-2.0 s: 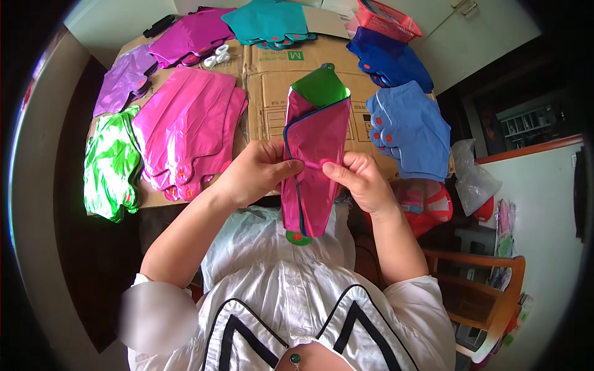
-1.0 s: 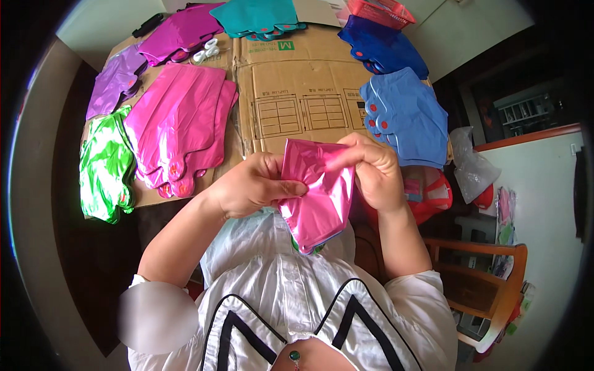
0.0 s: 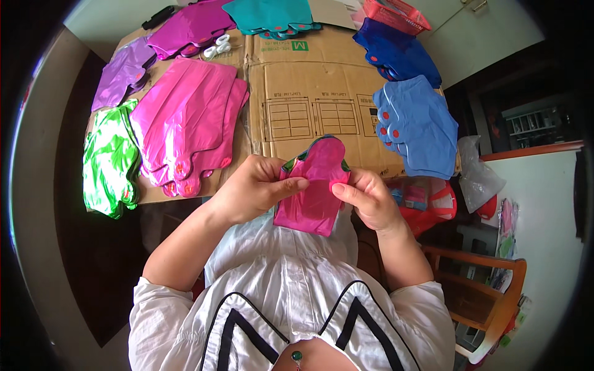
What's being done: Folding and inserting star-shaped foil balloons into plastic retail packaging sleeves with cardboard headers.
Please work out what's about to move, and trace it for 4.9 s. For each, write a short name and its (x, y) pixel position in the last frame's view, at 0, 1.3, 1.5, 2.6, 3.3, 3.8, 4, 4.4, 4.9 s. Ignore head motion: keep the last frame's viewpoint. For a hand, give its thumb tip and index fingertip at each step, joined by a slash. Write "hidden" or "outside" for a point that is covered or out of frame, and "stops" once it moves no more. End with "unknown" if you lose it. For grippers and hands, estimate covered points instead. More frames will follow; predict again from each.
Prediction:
pink foil balloon bundle: (313, 190) (319, 177) (317, 184) (324, 170) (399, 107) (411, 119) (409, 122) (405, 128) (405, 128)
cardboard header card with blue barcode flap: (331, 12) (331, 12) (331, 12) (331, 12) (331, 12) (331, 12) (331, 12) (345, 21) (343, 14)
left hand: (304, 184)/(304, 191) (291, 181)/(301, 182) (289, 187)/(296, 182) (299, 159)/(295, 132) (319, 27)/(326, 19) (326, 38)/(322, 34) (327, 37)/(324, 33) (329, 35)/(325, 33) (327, 16)/(326, 18)
right hand: (335, 184)/(332, 197) (320, 203)/(317, 200) (325, 197)/(315, 194) (333, 186)/(323, 183) (405, 122)/(397, 123) (415, 133)/(410, 132) (414, 137)/(408, 135) (410, 142)/(404, 140) (411, 142)/(403, 141)

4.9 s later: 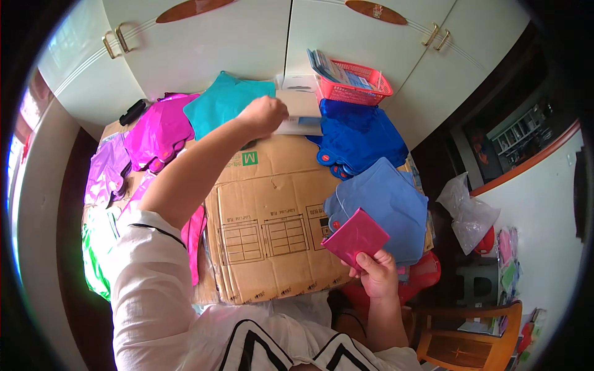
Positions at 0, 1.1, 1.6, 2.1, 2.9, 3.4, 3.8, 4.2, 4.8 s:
pink foil balloon bundle: (355, 238) (284, 285) (286, 304) (287, 298) (260, 293) (256, 295) (268, 300) (261, 322) (228, 298)
cardboard header card with blue barcode flap: (299, 108) (278, 293) (289, 290) (287, 280) (277, 278) (275, 279) (267, 290) (268, 307) (244, 282)
left hand: (282, 115)/(283, 115) (267, 328)/(272, 307) (274, 324)/(278, 311) (272, 310)/(274, 302) (264, 302)/(273, 298) unknown
right hand: (361, 252)/(354, 251) (292, 298)/(288, 295) (291, 315)/(292, 311) (287, 315)/(289, 311) (271, 312)/(251, 280) (270, 312)/(248, 284) (274, 307)/(264, 271) (294, 300)/(297, 298) (239, 319)/(220, 292)

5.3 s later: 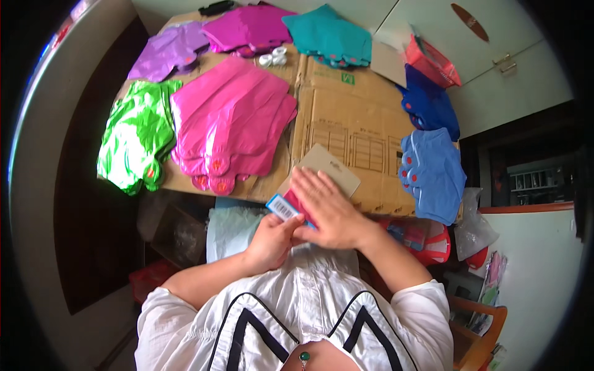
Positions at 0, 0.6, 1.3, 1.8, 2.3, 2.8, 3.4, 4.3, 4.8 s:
pink foil balloon bundle: (295, 201) (312, 206) (303, 205) (316, 206) (311, 205) (312, 223) (310, 218) (304, 204) (303, 203)
cardboard header card with blue barcode flap: (316, 185) (314, 197) (320, 192) (321, 196) (317, 193) (315, 206) (315, 201) (309, 193) (309, 192)
small white ribbon roll: (279, 60) (279, 60) (279, 60) (279, 60) (302, 62) (332, 190) hidden hidden hidden
left hand: (300, 214)/(308, 211) (302, 217)/(311, 219) (304, 217)/(312, 216) (302, 217)/(311, 213) (297, 219)/(307, 212) (299, 227)/(311, 220) (295, 228)/(302, 225) (294, 216)/(303, 212) (294, 215)/(300, 214)
right hand: (297, 231)/(296, 179) (316, 193)/(311, 182) (309, 223)/(298, 181) (318, 157)/(303, 134) (303, 65)/(305, 64) (334, 196)/(332, 191) (325, 210)/(316, 213) (308, 202)/(303, 192) (304, 201)/(310, 187)

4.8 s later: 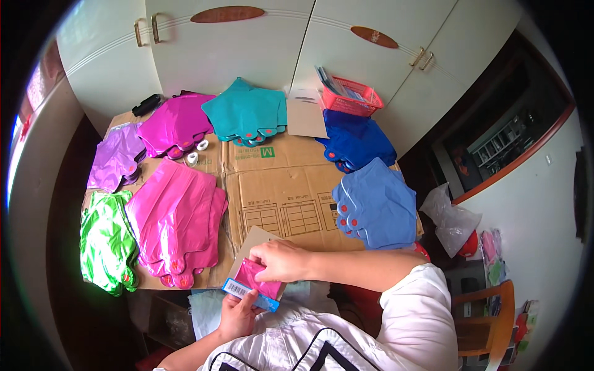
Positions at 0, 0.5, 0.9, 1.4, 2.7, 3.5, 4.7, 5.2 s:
pink foil balloon bundle: (257, 277) (245, 285) (244, 291) (244, 294) (247, 299) (262, 288) (261, 279) (274, 285)
cardboard header card with blue barcode flap: (260, 266) (251, 271) (250, 277) (251, 279) (253, 283) (263, 275) (259, 268) (270, 275)
plain cardboard header card: (306, 119) (304, 115) (323, 130) (329, 134) stops
clear plastic packaging sleeve: hidden hidden (301, 100) (301, 105) (275, 195) (270, 215) stops
left hand: (253, 289)/(258, 287) (240, 297)/(243, 295) (238, 302)/(239, 302) (238, 304)/(240, 307) (240, 311)/(246, 309) (258, 299)/(263, 301) (257, 292)/(264, 291) (259, 295)/(268, 295)
right hand: (256, 276)/(259, 262) (304, 133)/(303, 130) (320, 158)/(328, 150) (297, 111)/(303, 110) (267, 211)/(271, 215) (281, 286)/(285, 284) (293, 298)/(301, 278) (281, 294)/(277, 289)

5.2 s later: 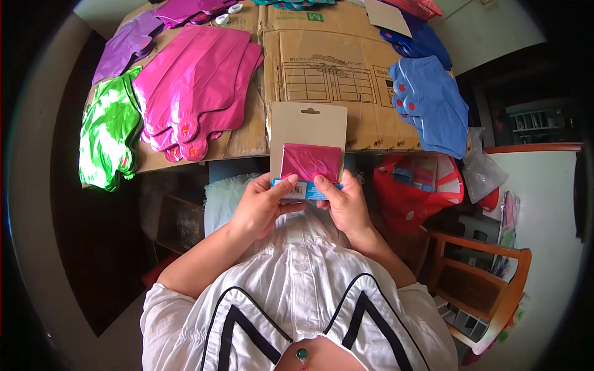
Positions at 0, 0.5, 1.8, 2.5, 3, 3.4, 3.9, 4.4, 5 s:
pink foil balloon bundle: (311, 164) (321, 166) (343, 162) (344, 164) (331, 176) (328, 171) (322, 177) (318, 173) (313, 164)
cardboard header card with blue barcode flap: (308, 150) (317, 150) (330, 153) (342, 151) (328, 165) (326, 161) (320, 163) (312, 158) (307, 154)
clear plastic packaging sleeve: (320, 67) (320, 67) (335, 69) (337, 81) (321, 103) (320, 112) (319, 122) (311, 130) (306, 130)
left hand: (291, 175)/(301, 176) (304, 179)/(313, 176) (299, 90)/(300, 83) (309, 115)/(319, 111) (297, 154)/(305, 141) (310, 149)/(319, 138) (305, 162)/(318, 150) (291, 167)/(312, 150) (296, 171)/(305, 164)
right hand: (319, 175)/(314, 171) (336, 166)/(329, 178) (359, 155)/(354, 163) (359, 162)/(354, 174) (347, 172)/(350, 159) (342, 169)/(343, 164) (333, 174)/(335, 178) (327, 169)/(330, 175) (327, 160)/(325, 171)

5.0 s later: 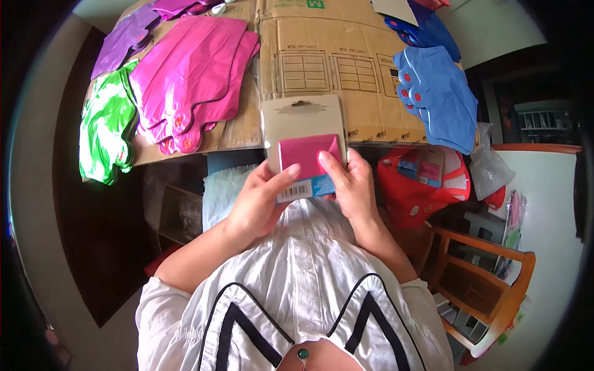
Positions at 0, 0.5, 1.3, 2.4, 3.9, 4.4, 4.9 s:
pink foil balloon bundle: (310, 156) (314, 147) (302, 125) (327, 141) (321, 127) stops
cardboard header card with blue barcode flap: (304, 146) (310, 137) (296, 115) (328, 129) (319, 114) (317, 116) (321, 114)
clear plastic packaging sleeve: (302, 121) (309, 114) (293, 102) (328, 122) (319, 111) (317, 114) (321, 112)
left hand: (292, 163)/(302, 155) (281, 146)/(303, 145) (291, 157)/(306, 150) (298, 162)/(313, 166) (308, 166)/(313, 172) (308, 61)/(301, 70) (312, 57)/(306, 64)
right hand: (325, 152)/(324, 163) (326, 183)/(320, 167) (317, 161)/(310, 141) (348, 158)/(345, 172) (345, 160)/(335, 158) stops

